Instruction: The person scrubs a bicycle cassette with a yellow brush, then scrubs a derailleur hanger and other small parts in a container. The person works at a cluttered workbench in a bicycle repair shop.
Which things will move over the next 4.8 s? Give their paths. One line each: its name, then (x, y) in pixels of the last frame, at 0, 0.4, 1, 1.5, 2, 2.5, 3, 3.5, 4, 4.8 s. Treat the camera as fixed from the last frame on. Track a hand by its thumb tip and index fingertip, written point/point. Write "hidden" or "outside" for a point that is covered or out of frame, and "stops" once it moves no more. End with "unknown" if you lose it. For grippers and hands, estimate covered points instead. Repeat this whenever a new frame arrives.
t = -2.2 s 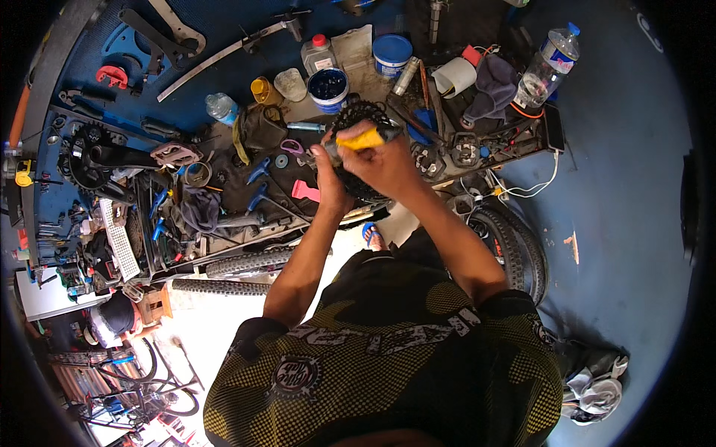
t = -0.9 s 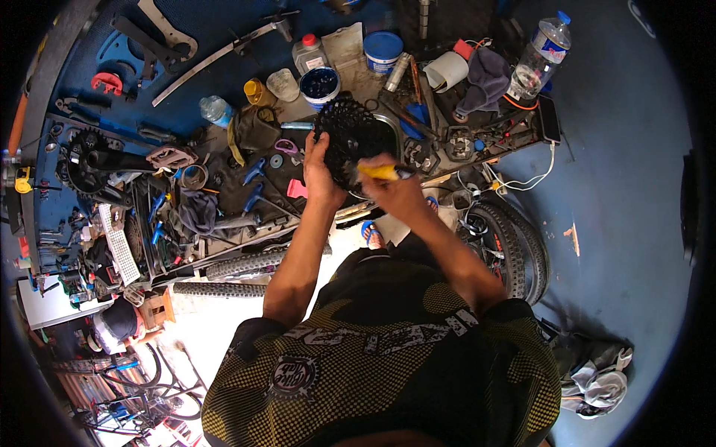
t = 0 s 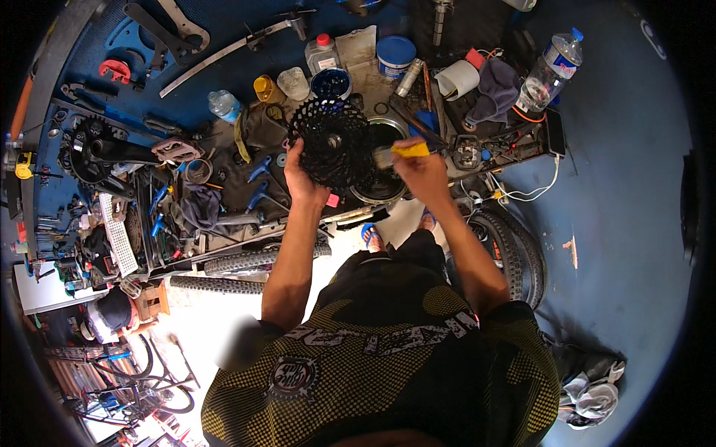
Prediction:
black bicycle cassette: (332, 143) (346, 141) (346, 135) (355, 143) (336, 133) (326, 136) (337, 140) (354, 145) (350, 138) (363, 126)
yellow-handled brush: (407, 152) (394, 161) (402, 154) (407, 126) (411, 149) (398, 163) (399, 135) (383, 129) (394, 154) (410, 132)
left hand: (300, 140)/(313, 129) (315, 137)/(326, 127) (323, 139)/(322, 117) (327, 146)/(326, 126) (311, 141)/(311, 120) (292, 147)/(304, 125) (317, 156)/(313, 126) (332, 152)/(332, 127) (331, 146)/(329, 120) (353, 154)/(346, 119)
right hand: (394, 156)/(395, 149) (381, 163)/(385, 154) (387, 158)/(389, 149) (391, 135)/(395, 128) (396, 153)/(400, 144) (393, 171)/(396, 161) (381, 140)/(386, 133) (362, 133)/(366, 123) (377, 163)/(378, 148) (391, 133)/(387, 132)

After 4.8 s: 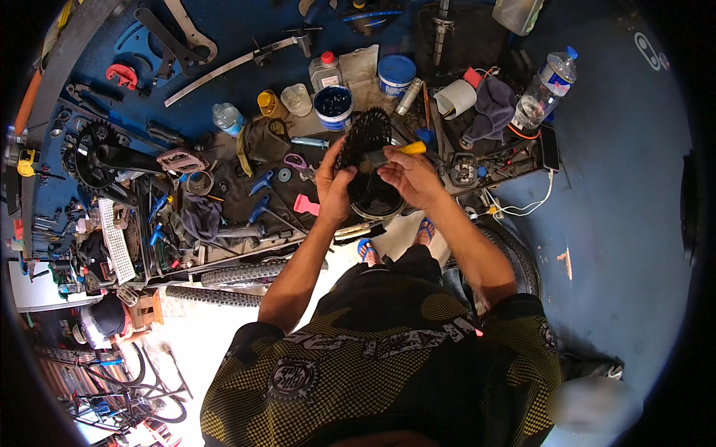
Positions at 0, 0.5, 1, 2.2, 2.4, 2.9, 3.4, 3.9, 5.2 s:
black bicycle cassette: (362, 145) (364, 149) (339, 155) (360, 170) (362, 171) (365, 174) (367, 172) (363, 161) (352, 152)
yellow-handled brush: (407, 150) (387, 159) (407, 170) (387, 147) (405, 135) (379, 156) (414, 133) (406, 147) (406, 162)
left hand: (352, 172)/(346, 138) (342, 158)/(342, 131) (313, 153)/(318, 137) (340, 168)/(345, 146) (339, 167)/(346, 148) (336, 154)/(357, 154) (347, 157)/(341, 146) (344, 158)/(340, 138) (333, 153)/(333, 135)
right hand: (389, 151)/(385, 151) (377, 168)/(372, 157) (398, 174)/(398, 166) (370, 149)/(374, 140) (386, 141)/(388, 133) (363, 163)/(363, 153) (395, 138)/(398, 129) (387, 150)/(393, 139) (390, 164)/(392, 158)

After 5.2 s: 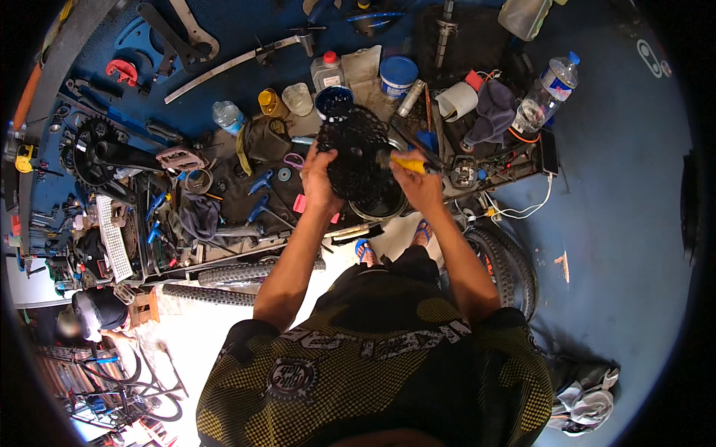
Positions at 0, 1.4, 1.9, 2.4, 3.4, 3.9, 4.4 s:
black bicycle cassette: (354, 153) (359, 155) (364, 163) (370, 179) (354, 150) stops
yellow-handled brush: (407, 164) (403, 147) (410, 127) (389, 135) (414, 152) (406, 150) (399, 173)
left hand: (335, 154)/(334, 135) (341, 159)/(340, 135) (353, 166)/(353, 143) (346, 155)/(355, 149) (320, 142)/(335, 135) stops
right hand: (391, 166)/(393, 159) (382, 147)/(390, 137) (391, 131)/(395, 123) (369, 140)/(374, 130) (397, 155)/(401, 147) (389, 157)/(392, 148) (376, 178)/(381, 168)

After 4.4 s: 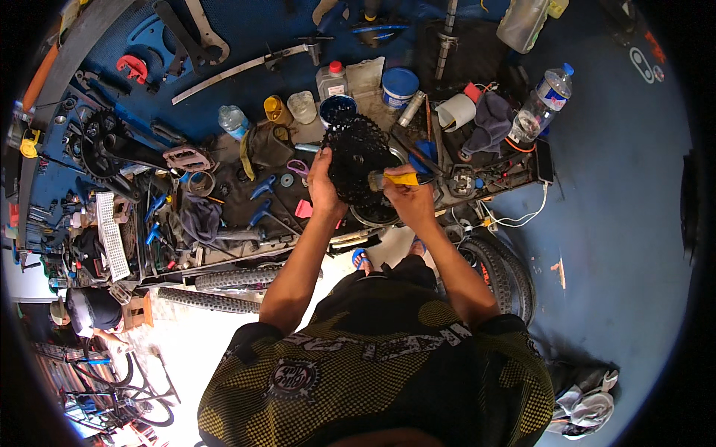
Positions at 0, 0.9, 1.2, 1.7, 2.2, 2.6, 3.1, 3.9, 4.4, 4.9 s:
black bicycle cassette: (358, 160) (356, 165) (364, 163) (359, 169) (368, 181) (370, 184) (373, 190) (368, 170) (371, 176) (344, 147)
yellow-handled brush: (401, 179) (378, 200) (364, 190) (376, 170) (398, 146) (409, 142) (396, 144) (411, 146) (392, 143) (416, 186)
left hand: (325, 149)/(337, 142) (313, 160)/(335, 152) (309, 155)/(344, 150) (315, 151)/(345, 151) (332, 153)/(350, 156) (337, 155)/(355, 159) (344, 156)/(360, 163) (339, 161)/(351, 155) (351, 163)/(357, 148) (310, 149)/(324, 137)
right hand: (378, 183)/(382, 174) (359, 203)/(362, 192) (351, 190)/(354, 180) (355, 174)/(358, 164) (379, 152)/(383, 143) (388, 147)/(392, 138) (374, 150)/(379, 139) (389, 150)/(393, 142) (375, 144)/(380, 134) (404, 189)/(406, 181)

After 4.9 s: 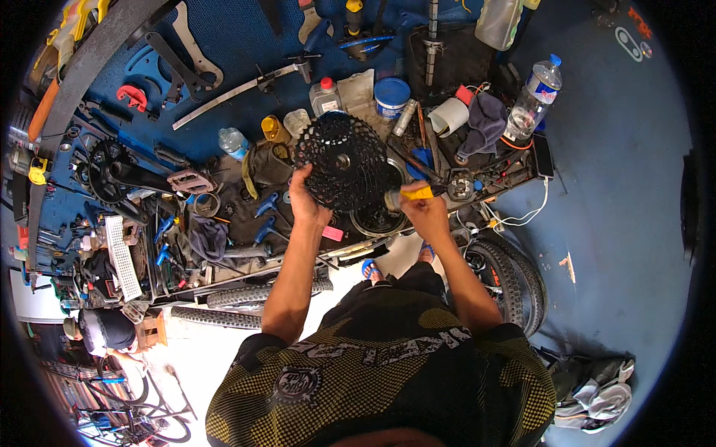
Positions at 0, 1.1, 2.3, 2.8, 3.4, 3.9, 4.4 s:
black bicycle cassette: (341, 161) (377, 183) (326, 178) (331, 179) (342, 184) (347, 180) (358, 180)
yellow-handled brush: (415, 193) (420, 175) (411, 163) (400, 159) (404, 164) (411, 164) (378, 182)
left hand: (308, 165)/(321, 152) (369, 224)/(389, 194) (281, 171)/(306, 164) (288, 174)/(312, 166) (298, 177)/(320, 171) (305, 173)/(329, 166) (317, 171)/(340, 168)
right hand: (403, 198)/(405, 190) (400, 172)/(400, 184) (399, 161)/(397, 164) (386, 165)/(390, 162) (387, 167)/(394, 163) (382, 163)/(389, 169) (360, 178)/(367, 175)

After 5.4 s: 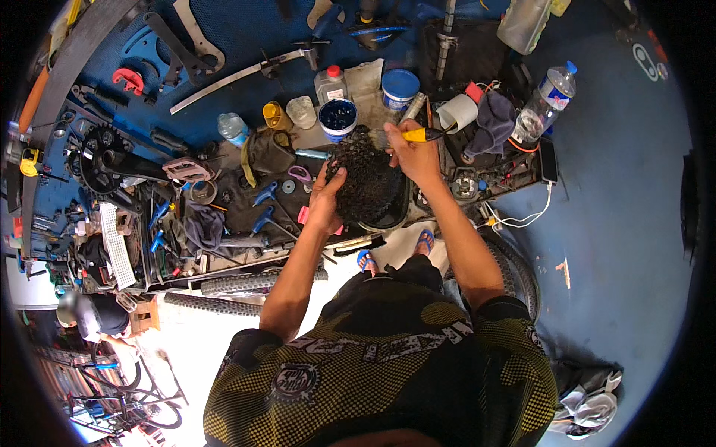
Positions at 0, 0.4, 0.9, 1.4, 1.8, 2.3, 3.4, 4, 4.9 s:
black bicycle cassette: (362, 177) (349, 170) (342, 163) (338, 166) (351, 169) (349, 167) (328, 179) (355, 182) (348, 170)
yellow-handled brush: (411, 135) (412, 148) (417, 170) (408, 178) (403, 148) (396, 178) (406, 156) (399, 151) (400, 184)
left hand: (343, 167)/(343, 156) (322, 166)/(323, 156) (308, 164)/(321, 153) (308, 167)/(320, 158) (315, 166)/(329, 155) (315, 164)/(329, 154) (299, 177)/(311, 167) (321, 172)/(334, 166) (312, 155)/(338, 151)
right hand: (390, 125)/(395, 138) (395, 139)/(401, 155) (397, 157)/(402, 171) (388, 176)/(390, 166) (388, 152)/(392, 144) (378, 169)/(379, 167) (392, 163)/(398, 157) (375, 153)/(379, 147) (379, 184)/(380, 171)

